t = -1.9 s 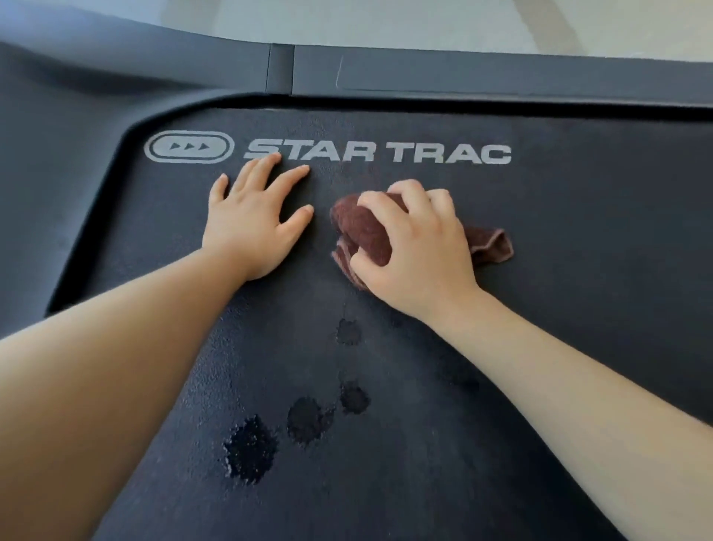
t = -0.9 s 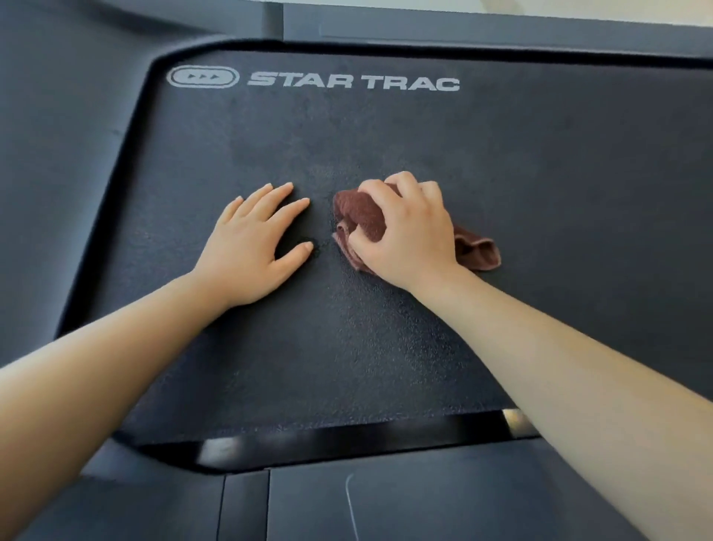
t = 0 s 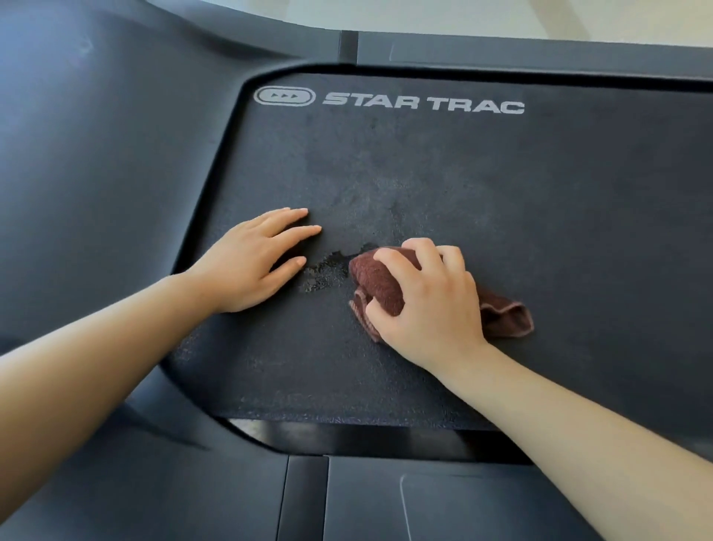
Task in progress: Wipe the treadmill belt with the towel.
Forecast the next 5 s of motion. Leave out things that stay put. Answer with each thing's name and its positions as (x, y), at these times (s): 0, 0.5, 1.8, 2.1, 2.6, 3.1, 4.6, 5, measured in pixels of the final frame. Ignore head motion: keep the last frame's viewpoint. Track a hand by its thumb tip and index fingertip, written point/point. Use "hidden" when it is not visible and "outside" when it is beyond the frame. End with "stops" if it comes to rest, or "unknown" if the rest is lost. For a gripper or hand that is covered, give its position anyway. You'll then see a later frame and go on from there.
brown towel: (399, 288) (353, 187) (336, 119) (329, 167) (301, 122) (289, 87) (283, 173) (278, 210)
left hand: (303, 258)/(314, 228) (304, 180)/(300, 147) (294, 151)/(287, 122) (280, 139)/(283, 121) (247, 122)/(249, 103) (226, 107)/(230, 86) (215, 120)/(221, 109) (165, 180)/(175, 153)
right hand: (371, 295)/(379, 260) (326, 190)/(339, 164) (314, 121)/(327, 97) (307, 173)/(318, 145) (280, 118)/(294, 96) (267, 82)/(280, 61) (262, 176)/(274, 150) (250, 210)/(267, 185)

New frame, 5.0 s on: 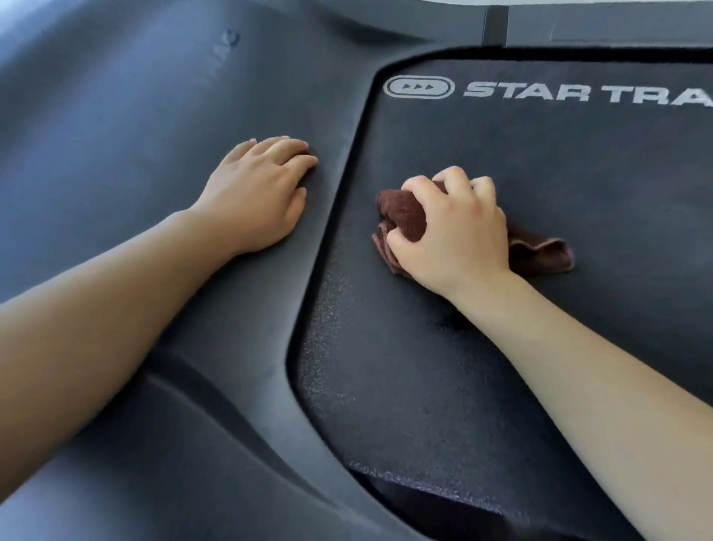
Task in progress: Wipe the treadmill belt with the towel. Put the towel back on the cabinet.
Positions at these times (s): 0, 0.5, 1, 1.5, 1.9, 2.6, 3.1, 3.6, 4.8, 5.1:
brown towel: (418, 225) (369, 219) (370, 259) (365, 337) (450, 416) (664, 479) (659, 471) outside hidden hidden
left hand: (300, 184)/(310, 154) (305, 182)/(316, 151) (305, 181)/(317, 152) (305, 180)/(318, 153) (311, 189)/(323, 162) (512, 408)/(522, 348) (557, 399)/(565, 340) outside unknown
right hand: (388, 225)/(407, 195) (344, 229)/(360, 193) (341, 270)/(360, 234) (340, 368)/(353, 312) (434, 445)/(428, 378) (645, 506)/(656, 414) (625, 493)/(658, 417) outside unknown

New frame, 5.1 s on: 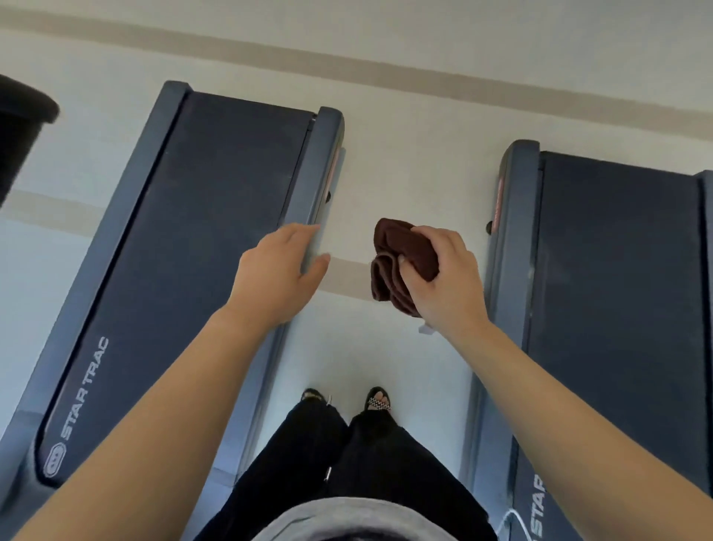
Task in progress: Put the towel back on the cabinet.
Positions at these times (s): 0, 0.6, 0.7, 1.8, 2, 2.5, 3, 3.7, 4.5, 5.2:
brown towel: (403, 264) (389, 36) (399, 4) outside outside outside outside outside outside outside
left hand: (324, 251)/(315, 222) (332, 1)/outside outside outside outside outside outside outside outside outside
right hand: (403, 258)/(409, 231) (388, 24)/(398, 7) outside outside outside outside outside outside outside outside

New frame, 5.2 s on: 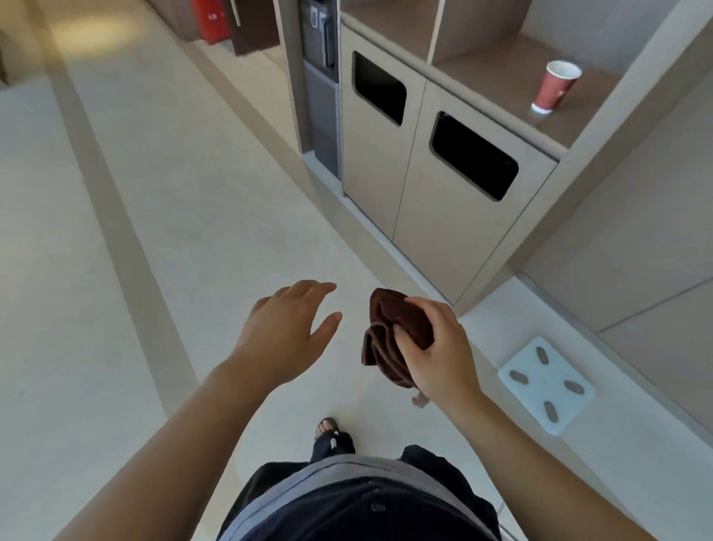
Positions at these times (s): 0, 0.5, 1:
brown towel: (396, 335) (450, 154) (477, 80)
left hand: (338, 310)/(334, 280) (409, 121)/(408, 114) (453, 67)/(453, 63)
right hand: (395, 328)/(401, 300) (453, 148)/(459, 136) (479, 74)/(486, 66)

